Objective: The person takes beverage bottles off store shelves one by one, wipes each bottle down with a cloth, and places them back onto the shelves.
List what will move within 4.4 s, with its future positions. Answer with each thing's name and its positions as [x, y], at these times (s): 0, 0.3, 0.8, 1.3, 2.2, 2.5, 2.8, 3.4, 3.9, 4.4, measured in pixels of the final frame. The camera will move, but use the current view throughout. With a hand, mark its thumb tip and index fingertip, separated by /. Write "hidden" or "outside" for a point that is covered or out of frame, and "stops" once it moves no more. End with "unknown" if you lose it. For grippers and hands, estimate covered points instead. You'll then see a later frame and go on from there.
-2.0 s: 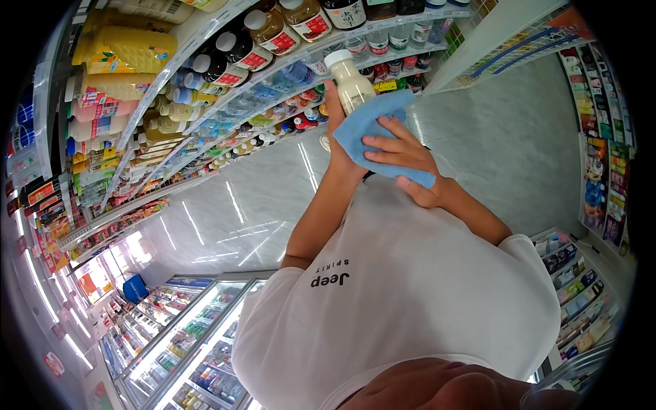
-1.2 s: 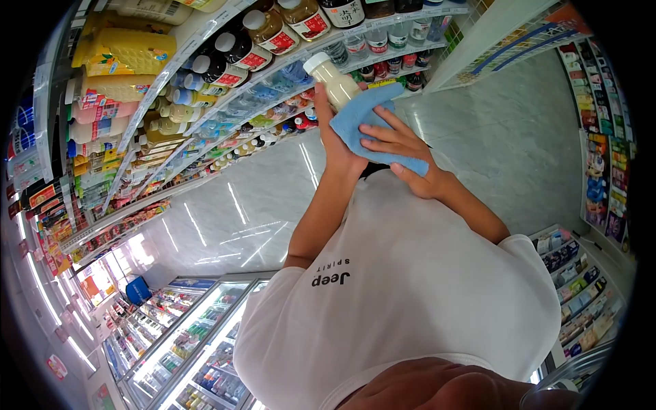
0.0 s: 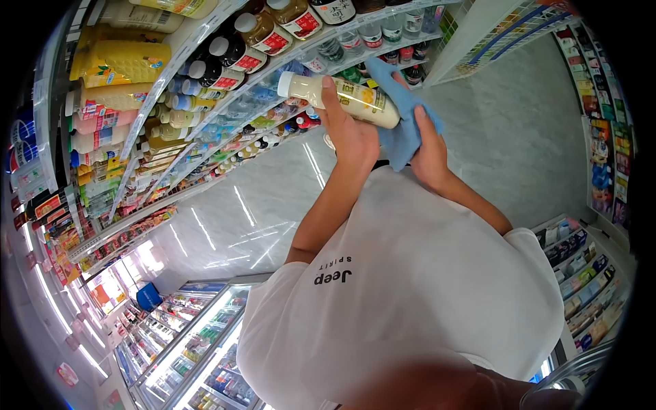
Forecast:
cream soy milk bottle with white cap: [343, 98] [339, 94] [395, 150] [393, 155] [357, 113] [495, 130] [509, 131] [387, 181] [289, 199] [309, 214]
blue cleaning cloth: [406, 115] [394, 135] [388, 93] [394, 103] [407, 123] [399, 124] [392, 126] [381, 128] [385, 123] [384, 120]
left hand: [323, 84]/[326, 77] [350, 84]/[325, 75] [395, 134]/[416, 126] [391, 122]/[411, 130] [370, 122]/[367, 99] [450, 191]/[490, 113] [524, 324]/[582, 297] [435, 375]/[481, 377] [415, 351]/[456, 366] [408, 320]/[449, 340]
right hand: [418, 104]/[397, 86] [414, 100]/[391, 102] [426, 96]/[390, 90] [404, 86]/[393, 89] [410, 115]/[402, 106] [405, 114]/[402, 108] [397, 121]/[395, 117] [394, 124]/[393, 117] [391, 119]/[391, 113] [389, 115]/[390, 110]

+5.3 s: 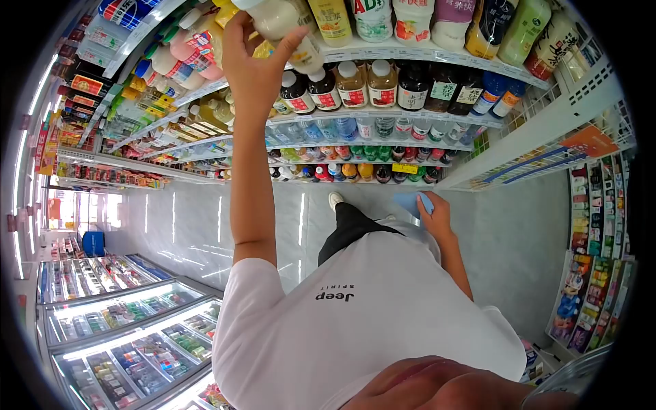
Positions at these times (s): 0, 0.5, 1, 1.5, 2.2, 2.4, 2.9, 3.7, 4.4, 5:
blue cleaning cloth: [412, 203] [414, 204] [413, 203] [414, 205] [403, 204] [394, 204] [374, 194] [337, 192] [339, 197] [350, 205]
left hand: [300, 32]/[260, 12] [296, 17]/[255, 4] [304, 7]/outside [302, 12]/outside outside/[525, 384] outside/[533, 379] outside/[304, 353] [94, 267]/[119, 289] [129, 326]/[151, 312] [215, 42]/[179, 18]
right hand: [418, 198]/[419, 195] [421, 199]/[422, 195] [422, 198]/[423, 195] [420, 200]/[422, 197] [408, 199]/[411, 195] [400, 198]/[402, 195] [377, 187]/[380, 184] [342, 182]/[349, 180] [343, 191]/[351, 190] [353, 198]/[360, 197]

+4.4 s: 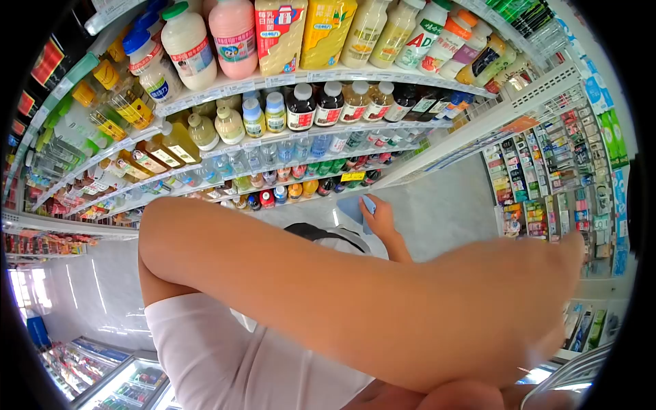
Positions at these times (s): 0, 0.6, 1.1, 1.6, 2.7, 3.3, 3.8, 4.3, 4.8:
blue cleaning cloth: [355, 207] [364, 213] [358, 217] [362, 215] [361, 170] [368, 188] [379, 181] [354, 218] [373, 179]
yellow juice bottle with yellow cap: [327, 31] [327, 31] [347, 24] [348, 45] [346, 207] [345, 196] [356, 214] [343, 184] [353, 213]
left hand: [534, 325]/[532, 287] [350, 29]/outside [343, 22]/outside [355, 60]/[346, 14] [324, 162]/[352, 162] [330, 155]/[352, 158] [349, 172]/[363, 169] [324, 163]/[351, 164] [342, 178]/[363, 182]
right hand: [361, 200]/[363, 199] [368, 205]/[370, 203] [365, 209]/[366, 208] [369, 208]/[369, 207] [378, 199]/[361, 167] [375, 216]/[362, 188] [377, 203]/[371, 177] [356, 249]/[341, 231] [376, 200]/[367, 173]

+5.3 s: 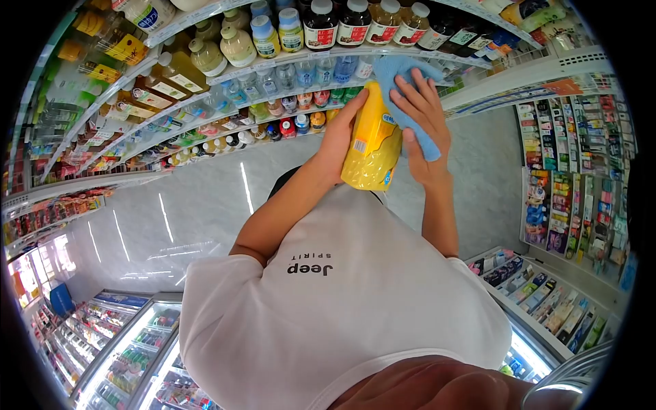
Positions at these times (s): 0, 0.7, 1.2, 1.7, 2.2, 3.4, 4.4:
blue cleaning cloth: [406, 97] [470, 105] [411, 96] [376, 152] [406, 112] [384, 121] [400, 167]
yellow juice bottle with yellow cap: [374, 138] [380, 130] [381, 139] [368, 105] [382, 124] [373, 127] [357, 108]
left hand: [361, 92]/[391, 97] [364, 92]/[398, 105] [375, 102]/[376, 90] [351, 88]/[381, 92] [360, 95]/[382, 96] [357, 97]/[377, 95] [346, 84]/[364, 85]
right hand: [405, 123]/[394, 92] [510, 124]/[493, 97] [411, 112]/[398, 87] [379, 200]/[356, 175] [408, 135]/[393, 108] [376, 152]/[362, 136] [421, 163]/[405, 136]

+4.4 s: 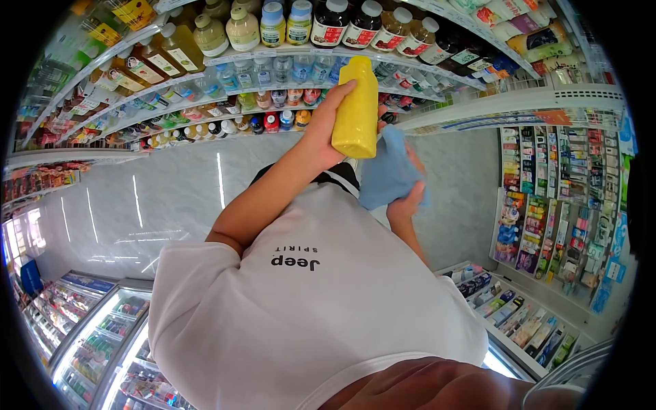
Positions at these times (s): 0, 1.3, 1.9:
blue cleaning cloth: [392, 172] [426, 145] [434, 140]
yellow juice bottle with yellow cap: [357, 109] [377, 177] [384, 134]
left hand: [351, 83]/[366, 87] [374, 189]/[405, 147] [393, 163]/[386, 101]
right hand: [414, 170]/[400, 143] [470, 171]/[444, 144] [467, 132]/[447, 108]

